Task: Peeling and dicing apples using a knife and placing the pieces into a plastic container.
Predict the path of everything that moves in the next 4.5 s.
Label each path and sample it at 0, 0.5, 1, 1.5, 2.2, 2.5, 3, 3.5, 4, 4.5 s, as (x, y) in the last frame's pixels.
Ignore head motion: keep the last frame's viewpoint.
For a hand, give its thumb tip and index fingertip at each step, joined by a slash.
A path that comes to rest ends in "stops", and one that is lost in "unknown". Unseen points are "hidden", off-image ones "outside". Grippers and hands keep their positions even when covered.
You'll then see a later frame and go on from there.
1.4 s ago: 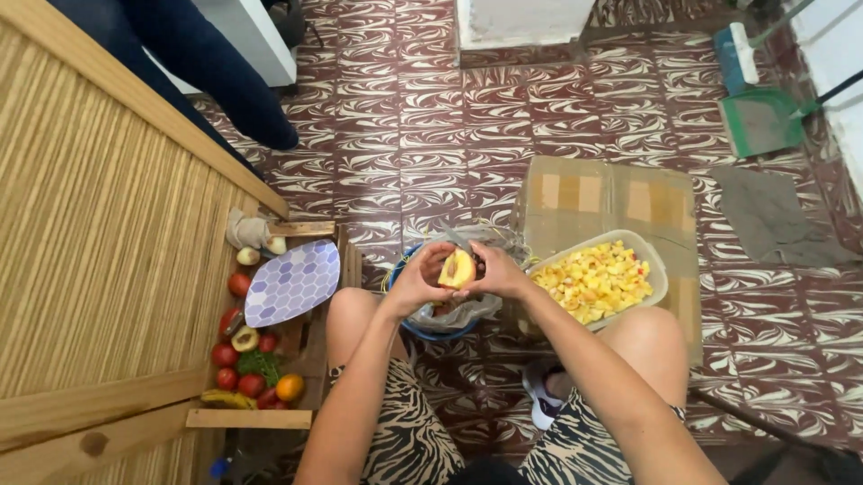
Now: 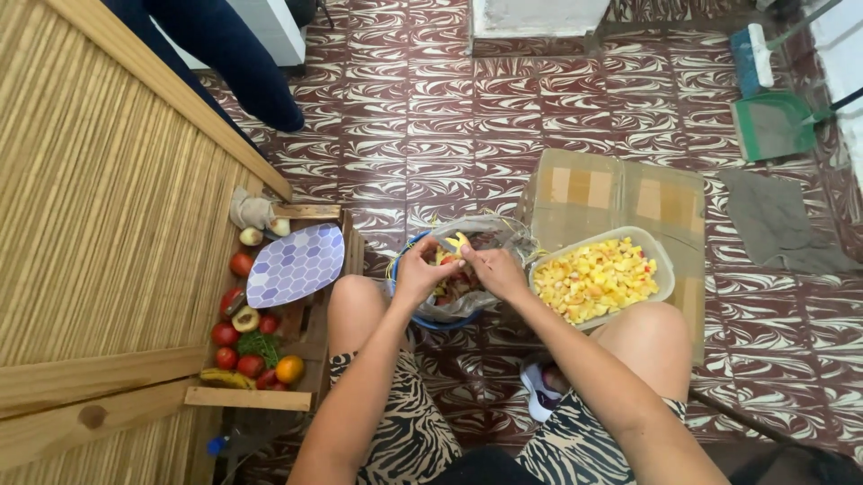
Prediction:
yellow-fleshed apple half: (445, 256) (459, 272) (457, 267) (453, 257) (453, 258) (458, 273) (448, 261) (455, 251) (447, 252) (455, 268)
left hand: (462, 264)/(446, 244) (460, 294)/(452, 260) (458, 292)/(447, 258) (466, 275)/(446, 251) (461, 279)/(439, 251) (459, 299)/(456, 249) (454, 285)/(444, 242) (466, 270)/(447, 237) (461, 268)/(441, 236) (458, 294)/(454, 243)
right hand: (463, 248)/(484, 276) (455, 283)/(474, 262) (454, 277)/(473, 268) (458, 261)/(474, 264) (476, 239)/(486, 271) (455, 289)/(470, 261) (451, 268)/(469, 271) (467, 256)/(481, 269) (471, 245)/(480, 278) (454, 293)/(473, 263)

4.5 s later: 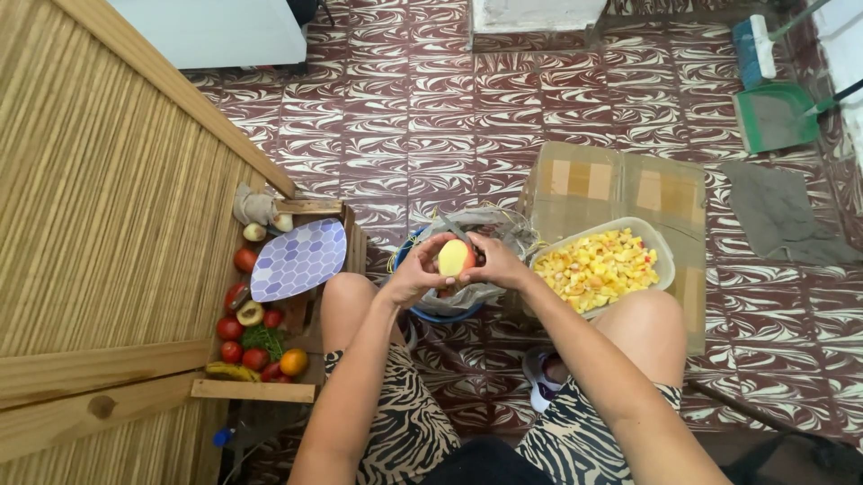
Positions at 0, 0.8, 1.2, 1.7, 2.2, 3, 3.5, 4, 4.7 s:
yellow-fleshed apple half: (454, 257) (448, 240) (443, 244) (449, 242) (443, 238) (451, 248) stops
left hand: (457, 283)/(453, 233) (459, 258)/(439, 227) (450, 259)/(436, 226) (453, 259)/(440, 228) (454, 252)/(433, 228) (445, 257)/(450, 225) (447, 263)/(446, 228) (450, 256)/(442, 228) (455, 253)/(459, 248)
right hand: (454, 281)/(473, 252) (458, 248)/(476, 262) (476, 233)/(483, 262) (447, 261)/(477, 253) (453, 251)/(468, 257) (447, 253)/(449, 235) (442, 254)/(463, 257) (454, 250)/(472, 260) (446, 265)/(466, 258)

